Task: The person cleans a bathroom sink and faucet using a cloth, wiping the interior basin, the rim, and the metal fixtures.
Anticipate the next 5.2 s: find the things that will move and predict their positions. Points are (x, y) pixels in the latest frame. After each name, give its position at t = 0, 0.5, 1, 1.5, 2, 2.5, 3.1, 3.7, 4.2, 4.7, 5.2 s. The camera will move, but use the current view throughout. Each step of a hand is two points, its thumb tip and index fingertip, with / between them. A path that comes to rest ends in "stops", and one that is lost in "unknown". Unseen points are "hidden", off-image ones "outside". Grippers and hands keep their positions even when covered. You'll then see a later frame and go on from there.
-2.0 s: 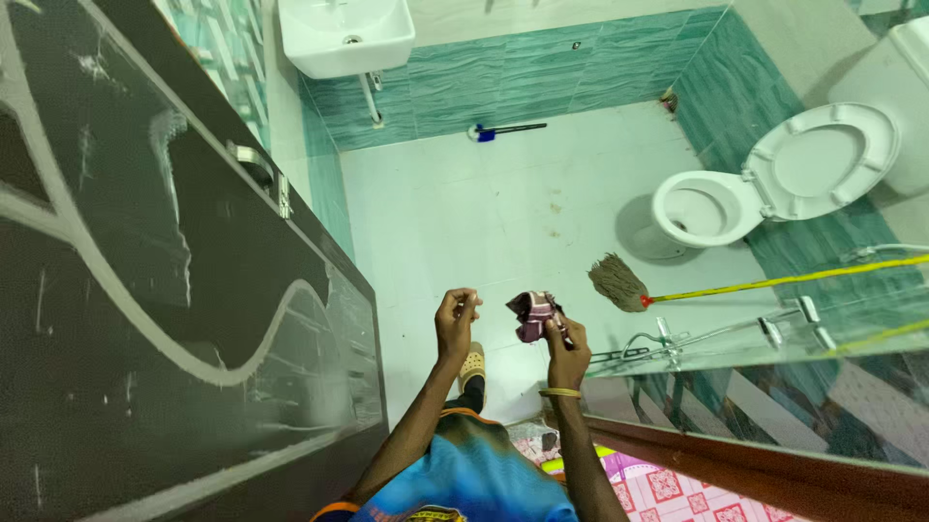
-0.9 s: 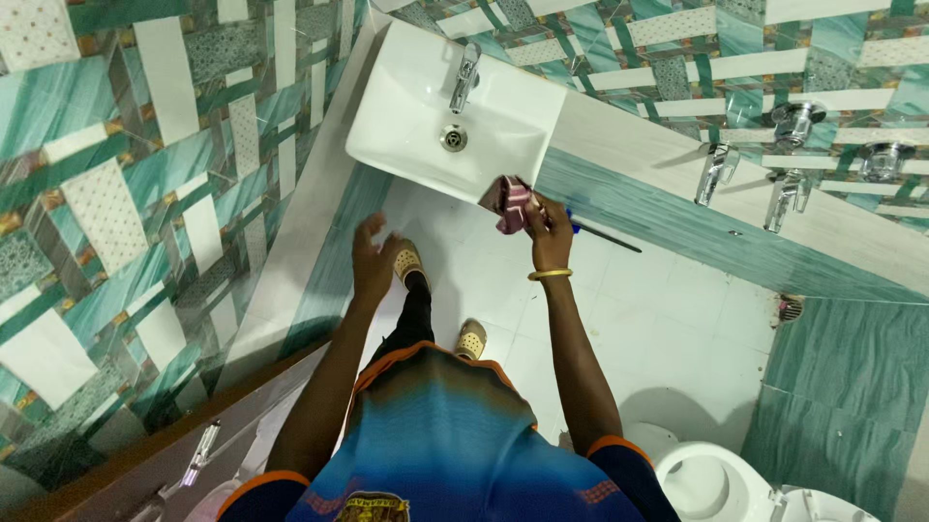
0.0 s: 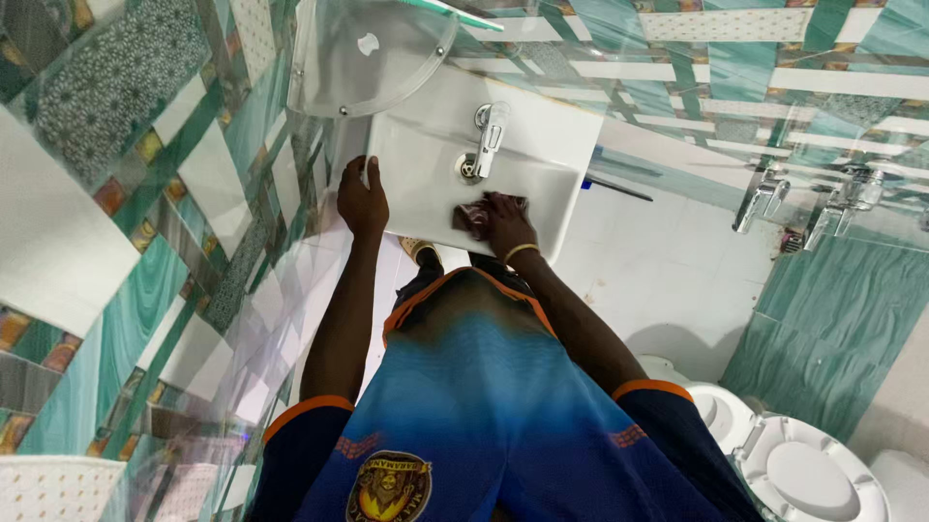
maroon patterned cloth: (483, 216) (418, 219) (465, 220) (527, 187) (524, 182) (462, 179) (413, 203) (409, 153) (431, 172) (425, 201) (457, 215)
left hand: (375, 163)/(365, 160) (374, 158)/(369, 157) (373, 159)/(365, 161) (379, 155)/(373, 157) (380, 158)/(373, 160) (378, 161)/(370, 164) (375, 162)/(368, 166) (355, 166)/(361, 167) (362, 168)/(367, 170) stops
right hand: (483, 225)/(483, 212) (424, 230)/(417, 216) (470, 231)/(470, 217) (534, 190)/(537, 173) (517, 205)/(532, 188) (477, 184)/(477, 182) (425, 201)/(428, 190) (417, 157)/(416, 144) (441, 172)/(432, 160) (439, 205)/(434, 191) (443, 232)/(439, 210)

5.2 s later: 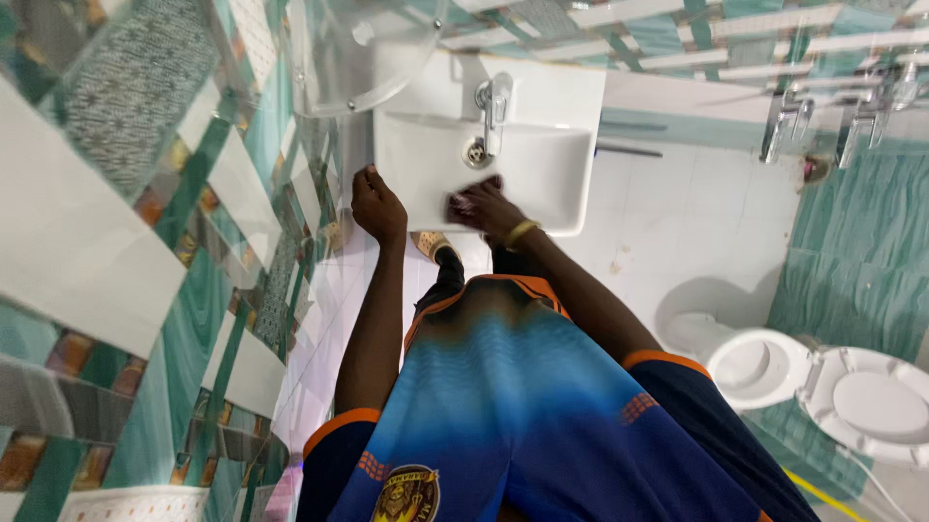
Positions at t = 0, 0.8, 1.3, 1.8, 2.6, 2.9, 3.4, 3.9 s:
maroon patterned cloth: (470, 202) (554, 164) (582, 98) (584, 79) (577, 97) (555, 90) (582, 83) (556, 152)
left hand: (368, 166)/(373, 167) (375, 170)/(375, 169) (372, 164)/(373, 162) (371, 159)/(371, 158) (367, 157)/(367, 155) stops
right hand: (458, 221)/(452, 199) (545, 189)/(551, 155) (556, 110)/(591, 77) (546, 94)/(574, 63) (548, 122)/(574, 88) (529, 104)/(564, 72) (556, 101)/(596, 67) (550, 167)/(579, 128)

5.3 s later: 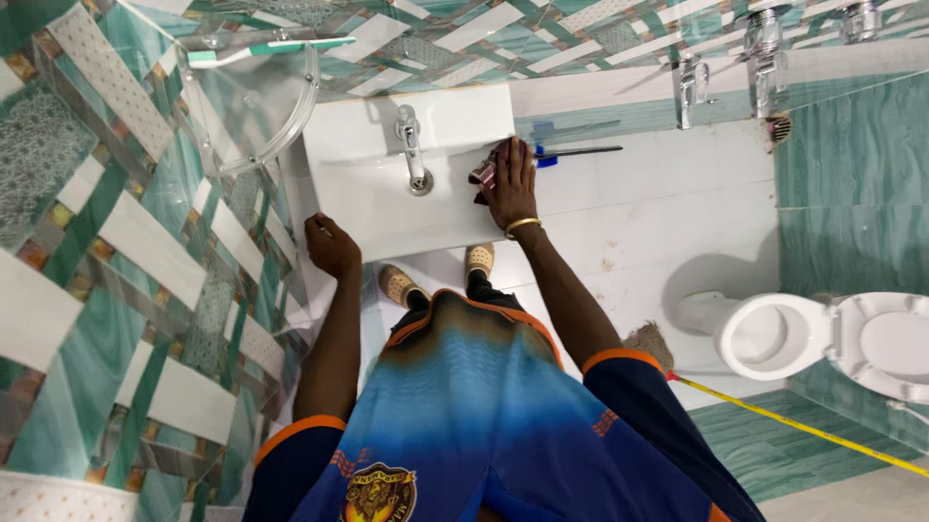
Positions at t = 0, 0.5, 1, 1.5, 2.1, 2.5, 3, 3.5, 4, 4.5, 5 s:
maroon patterned cloth: (493, 171) (438, 244) (436, 241) (459, 241) (432, 243) (398, 243) (358, 238) (346, 226) (345, 187) (346, 188) (345, 176)
left hand: (323, 216)/(327, 221) (319, 212)/(323, 217) (324, 212)/(327, 215) (404, 240)/(389, 228) (448, 253)/(429, 226) (396, 259)/(387, 238) (381, 225)/(331, 225) (345, 224)/(315, 217) (358, 194)/(323, 179) (358, 202)/(326, 182) (358, 185)/(331, 175)
right hand: (480, 186)/(504, 147) (438, 259)/(437, 232) (441, 243)/(427, 228) (464, 256)/(459, 229) (446, 268)/(428, 239) (436, 257)/(423, 237) (451, 244)/(443, 225) (502, 219)/(499, 204) (533, 214)/(550, 191) (526, 201)/(541, 170) (528, 200)/(541, 168)

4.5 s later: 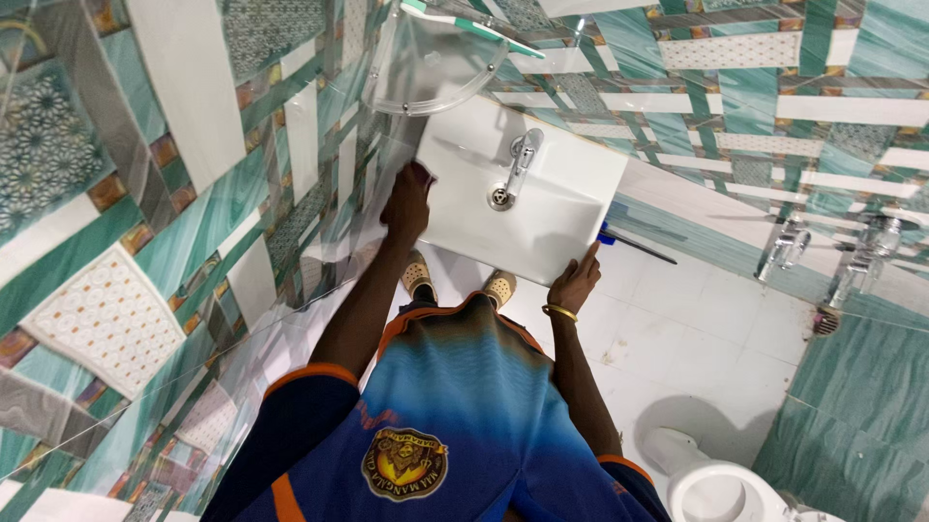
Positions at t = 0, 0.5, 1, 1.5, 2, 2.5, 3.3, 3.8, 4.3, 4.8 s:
maroon patterned cloth: (421, 177) (427, 167) (413, 204) (431, 169) (412, 213) (420, 194) (401, 201) (434, 195) (430, 207) (451, 206)
left hand: (424, 194)/(407, 164) (434, 179)/(416, 159) (419, 210)/(401, 190) (437, 177)/(418, 159) (415, 214)/(400, 196) (423, 211)/(406, 176) (464, 213)/(452, 167) (463, 234)/(453, 197) (468, 236)/(451, 206) (495, 234)/(474, 202)

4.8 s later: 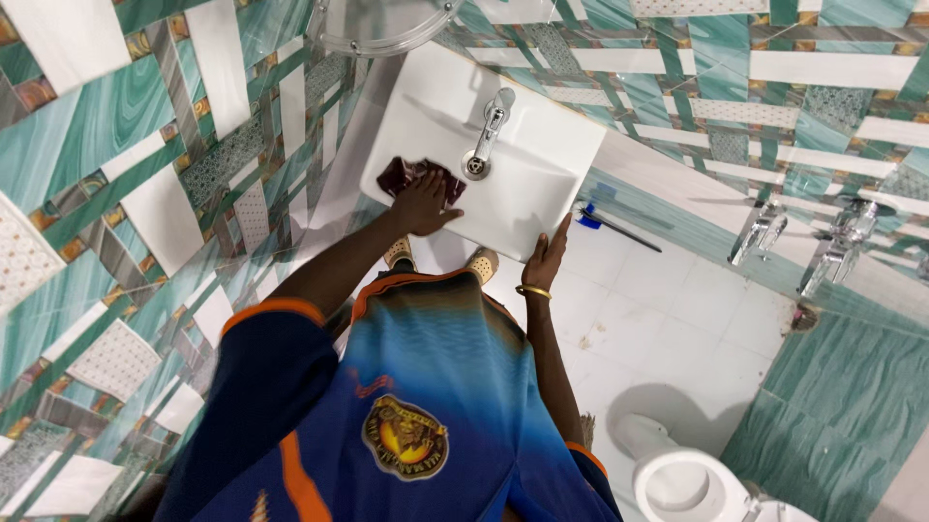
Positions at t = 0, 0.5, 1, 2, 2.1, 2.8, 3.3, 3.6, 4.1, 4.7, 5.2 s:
maroon patterned cloth: (418, 181) (492, 208) (506, 208) (467, 220) (424, 194) (506, 246) (523, 252) (500, 251) (524, 246) (526, 237) (508, 267)
left hand: (462, 210)/(443, 178) (526, 239)/(524, 219) (527, 226)/(517, 219) (486, 247)/(484, 232) (445, 220)/(441, 203) (536, 274)/(524, 246) (566, 256)/(533, 232) (472, 292)/(457, 279) (458, 264)/(423, 265) (463, 265)/(425, 266) (461, 258)/(412, 266)
right hand: (543, 233)/(571, 215) (548, 227)/(574, 208) (550, 226)/(577, 207) (568, 238)/(568, 223) (572, 246)/(574, 231) (589, 272)/(584, 259) (609, 222)/(601, 212) (508, 269)/(495, 248) (529, 257)/(528, 239) (540, 253)/(538, 219) (510, 284)/(505, 275)

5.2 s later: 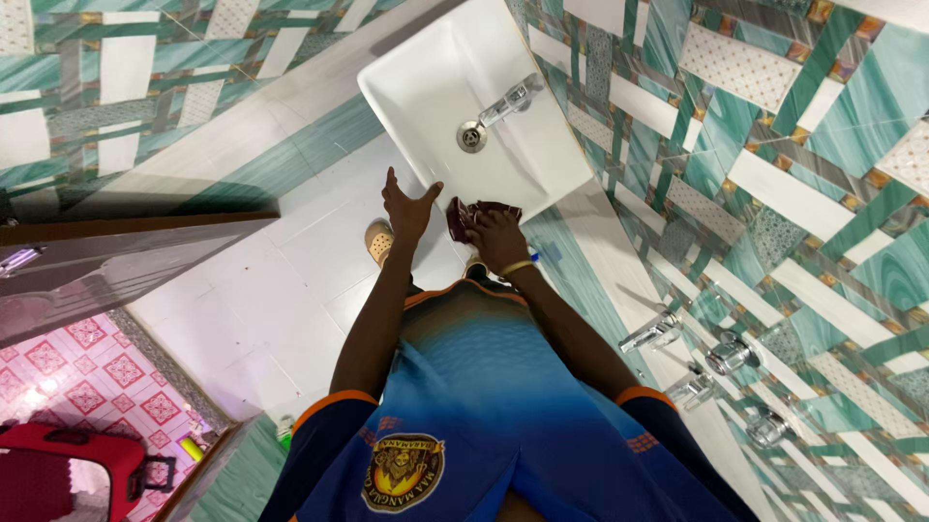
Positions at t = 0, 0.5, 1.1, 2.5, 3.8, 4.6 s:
maroon patterned cloth: (478, 219) (506, 207) (524, 133) (564, 196) (526, 131) (523, 140)
left hand: (441, 186)/(388, 169) (441, 184)/(394, 169) (443, 180)/(403, 167) (441, 182)/(412, 175) stops
right hand: (471, 235)/(469, 226) (505, 227)/(516, 198) (510, 159)/(533, 118) (551, 212)/(578, 187) (515, 141)/(528, 129) (524, 133)/(541, 137)

